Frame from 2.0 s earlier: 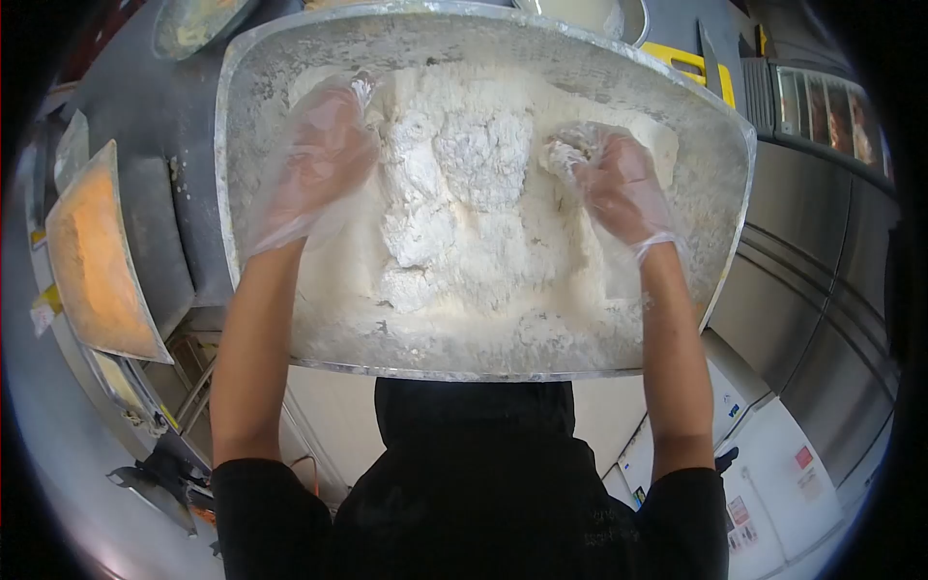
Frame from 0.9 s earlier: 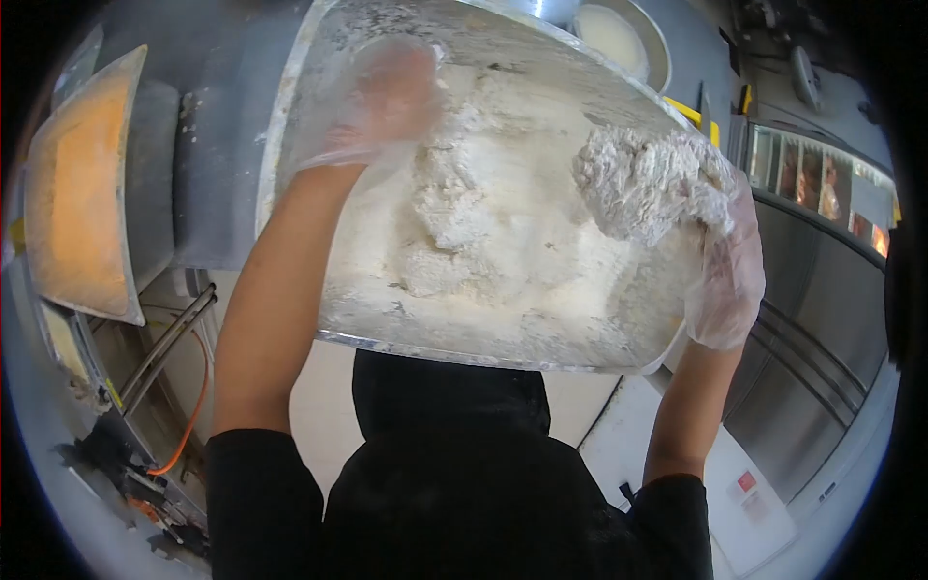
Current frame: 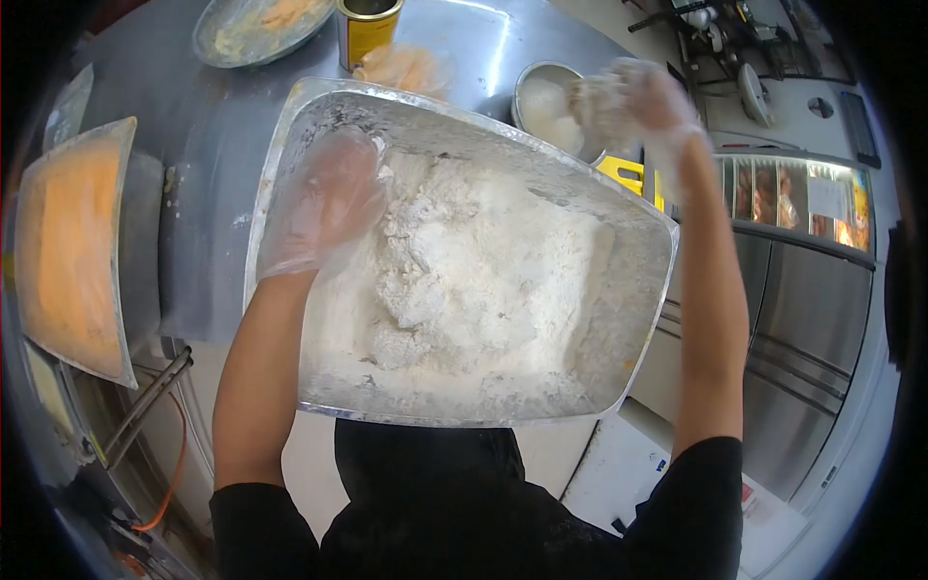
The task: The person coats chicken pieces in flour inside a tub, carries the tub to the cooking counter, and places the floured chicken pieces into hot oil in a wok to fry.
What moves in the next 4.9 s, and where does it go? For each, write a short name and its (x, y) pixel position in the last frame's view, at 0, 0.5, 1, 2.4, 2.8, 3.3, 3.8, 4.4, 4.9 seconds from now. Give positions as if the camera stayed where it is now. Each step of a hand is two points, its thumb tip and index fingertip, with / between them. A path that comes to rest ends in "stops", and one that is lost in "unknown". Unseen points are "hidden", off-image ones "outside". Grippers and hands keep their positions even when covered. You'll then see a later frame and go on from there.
large floured chicken piece: (606, 104) (535, 248) (493, 249) (477, 312) (489, 259) hidden hidden hidden hidden
floured chicken piece: (413, 275) (413, 275) (413, 275) (400, 268) (406, 211) hidden hidden hidden hidden
floured chicken piece: (402, 345) (402, 345) (402, 345) hidden (452, 276) hidden hidden hidden hidden
left hand: (362, 193)/(361, 147) (358, 204)/(354, 182) (429, 175)/(403, 168) (386, 318)/(371, 302) (448, 317)/(434, 274) (435, 225)/(418, 209) (429, 337)/(397, 298) (383, 304)/(380, 282) (419, 323)/(427, 296)
right hand: (615, 106)/(614, 83) (624, 233)/(618, 205) (565, 256)/(547, 233) (540, 327)/(531, 303) (538, 310)/(536, 281) (525, 238)/(520, 214) (474, 338)/(491, 297) (559, 322)/(557, 294) (539, 324)/(543, 300)

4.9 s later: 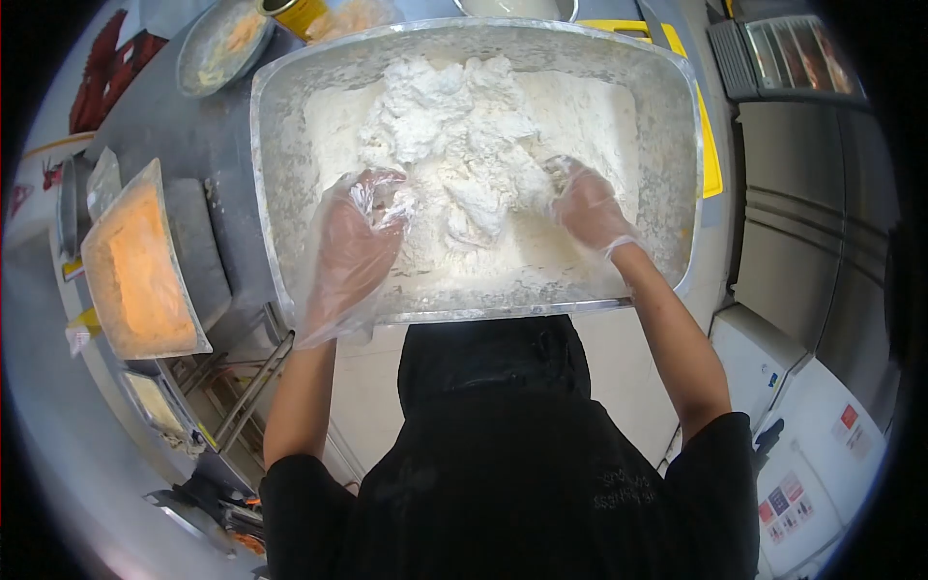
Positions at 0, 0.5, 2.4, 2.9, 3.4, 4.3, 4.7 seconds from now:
left hand: (398, 213)/(400, 187) (352, 178)/(344, 157) (361, 189)/(398, 205) (418, 199)/(412, 146) (325, 225)/(343, 184) (477, 250)/(455, 242) (372, 258)/(362, 235)
right hand: (553, 195)/(553, 170) (583, 141)/(559, 124) (548, 175)/(523, 160) (530, 146)/(520, 89) (593, 180)/(607, 117) (521, 237)/(520, 226) (555, 205)/(557, 164)

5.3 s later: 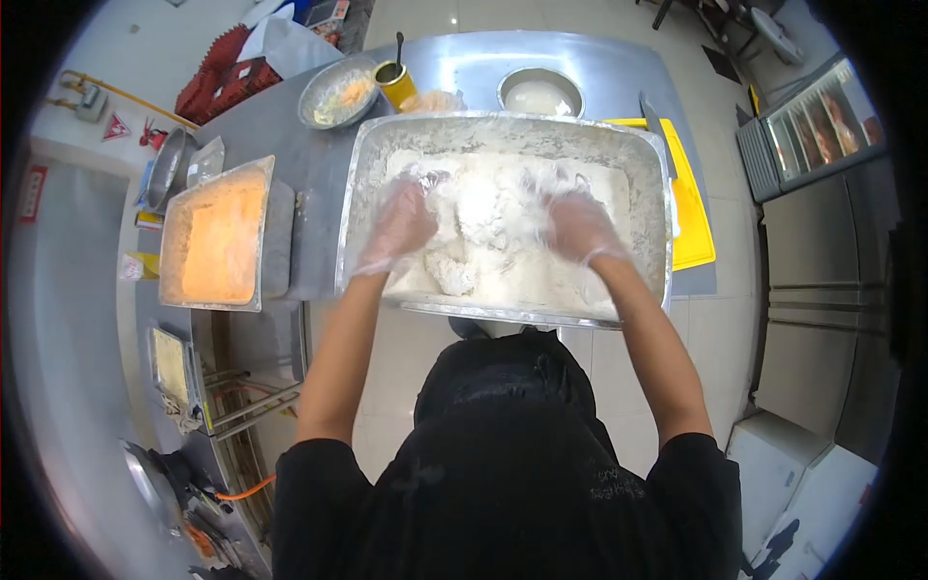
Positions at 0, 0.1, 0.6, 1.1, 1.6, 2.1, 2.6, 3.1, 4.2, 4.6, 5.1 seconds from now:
large metal flour tub: (508, 217) (508, 217) (508, 217) (508, 217) (491, 220) (470, 322) (351, 546) outside (261, 575) stops
left hand: (430, 205)/(430, 193) (452, 202)/(451, 192) (436, 246)/(431, 238) (425, 255)/(427, 241) (353, 256)/(338, 248) (366, 427)/(352, 420) outside outside outside stops
right hand: (534, 219)/(542, 196) (542, 236)/(545, 208) (616, 251)/(614, 229) (589, 246)/(577, 223) (560, 247)/(547, 223) (479, 333)/(463, 309) (376, 507)/(360, 492) (266, 567)/(257, 562) outside/(193, 577) (225, 548)/(224, 545) (218, 559)/(217, 556)

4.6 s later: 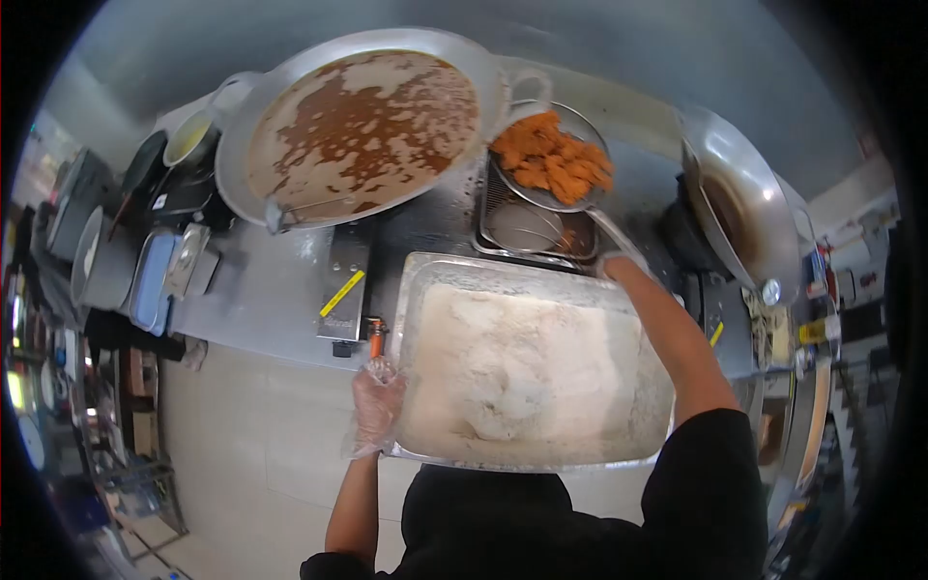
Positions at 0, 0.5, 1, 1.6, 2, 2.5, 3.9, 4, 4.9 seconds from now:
large metal flour tub: (529, 362) (529, 363) (526, 345) (533, 332) stops
small fine-mesh skimmer: (522, 228) (487, 231) (593, 96) (360, 33) (376, 58) (326, 105) (470, 58) (524, 71) (577, 206)
left hand: (400, 375)/(390, 380) (397, 382)/(389, 384) (397, 349)/(389, 349) (400, 335)/(395, 331) (315, 365)/(315, 368) (300, 396)/(304, 403) (336, 345)/(354, 346) stops
right hand: (590, 273)/(593, 272) (595, 256)/(592, 247) (762, 189)/(756, 158) outside/(622, 13) (464, 48)/(470, 47) (377, 127)/(386, 129) (676, 154)/(667, 160) (706, 178)/(700, 185) (679, 290)/(677, 283)

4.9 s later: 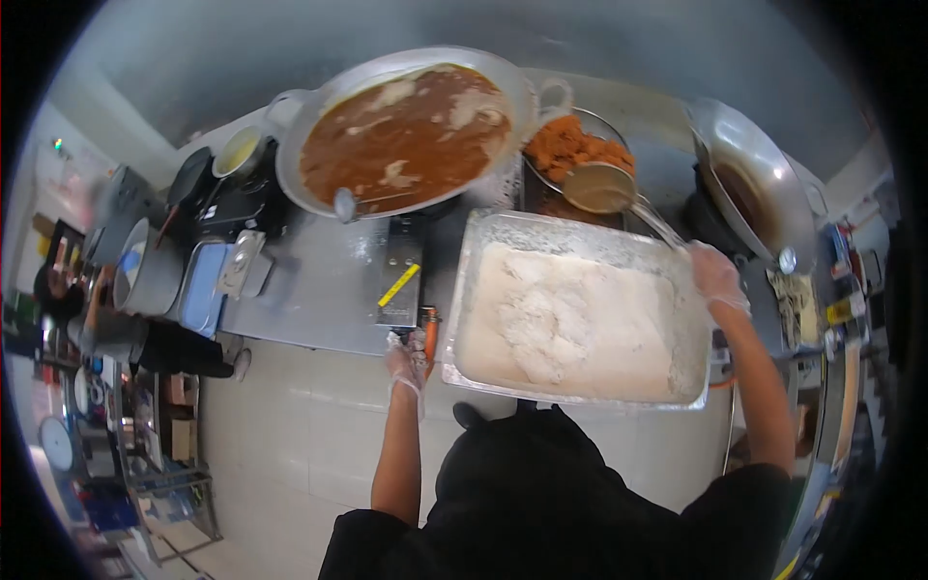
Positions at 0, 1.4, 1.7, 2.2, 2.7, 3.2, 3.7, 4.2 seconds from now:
small fine-mesh skimmer: (600, 188) (369, 153) (372, 168) (426, 86) (375, 131) (328, 182) (336, 166) (443, 42)
left hand: (394, 331)/(412, 335) (393, 337)/(412, 339) (380, 341)/(410, 345) (383, 348)/(406, 346) (373, 360)/(391, 357) (389, 358)/(403, 357) (398, 361)/(410, 355) (377, 376)/(394, 371)
right hand: (698, 258)/(696, 252) (427, 148)/(430, 147) (477, 154)/(483, 152) (547, 85)/(536, 83) (437, 115)/(436, 111) (459, 151)/(464, 153) (499, 183)/(499, 181) (494, 45)/(496, 43)

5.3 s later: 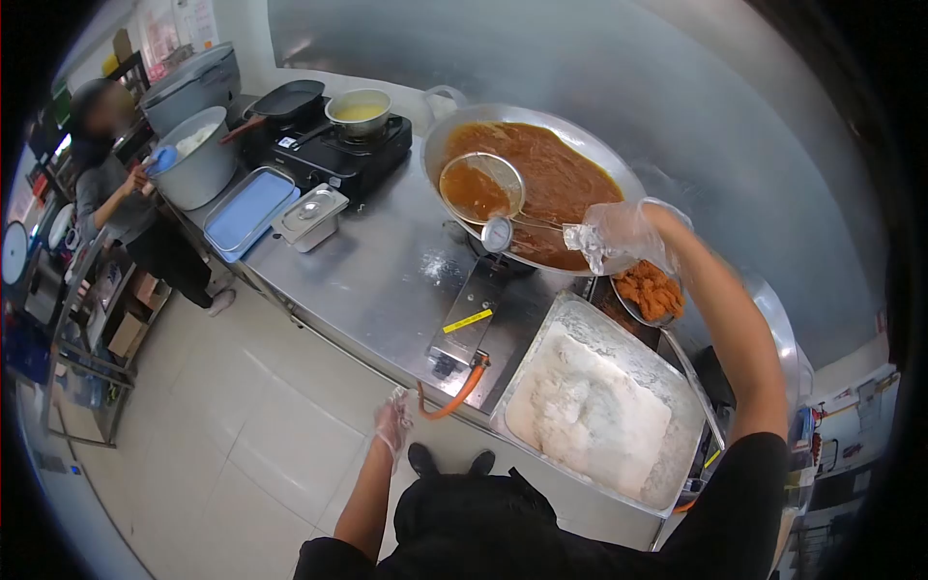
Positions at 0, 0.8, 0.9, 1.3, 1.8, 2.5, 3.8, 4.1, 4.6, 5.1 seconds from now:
small fine-mesh skimmer: (481, 188) (671, 219) (688, 241) (653, 321) (714, 192) hidden (603, 143) (584, 169) (551, 164) (512, 160)
left hand: (395, 394)/(406, 394) (410, 393)/(422, 393) (410, 392)/(422, 391) (426, 390)/(433, 392) (416, 395)/(424, 397) (373, 410)/(386, 409) (365, 417)/(369, 420) (327, 466)/(333, 471) (326, 457)/(330, 460) (328, 436)/(334, 441)
right hand: (605, 247)/(607, 251) (742, 325)/(735, 321) (750, 347)/(745, 343) (703, 400)/(703, 399) (761, 315)/(758, 304) (611, 205)/(609, 201) (675, 185)/(677, 184) (628, 198)/(627, 194) (566, 190)/(567, 195) (630, 196)/(628, 196)

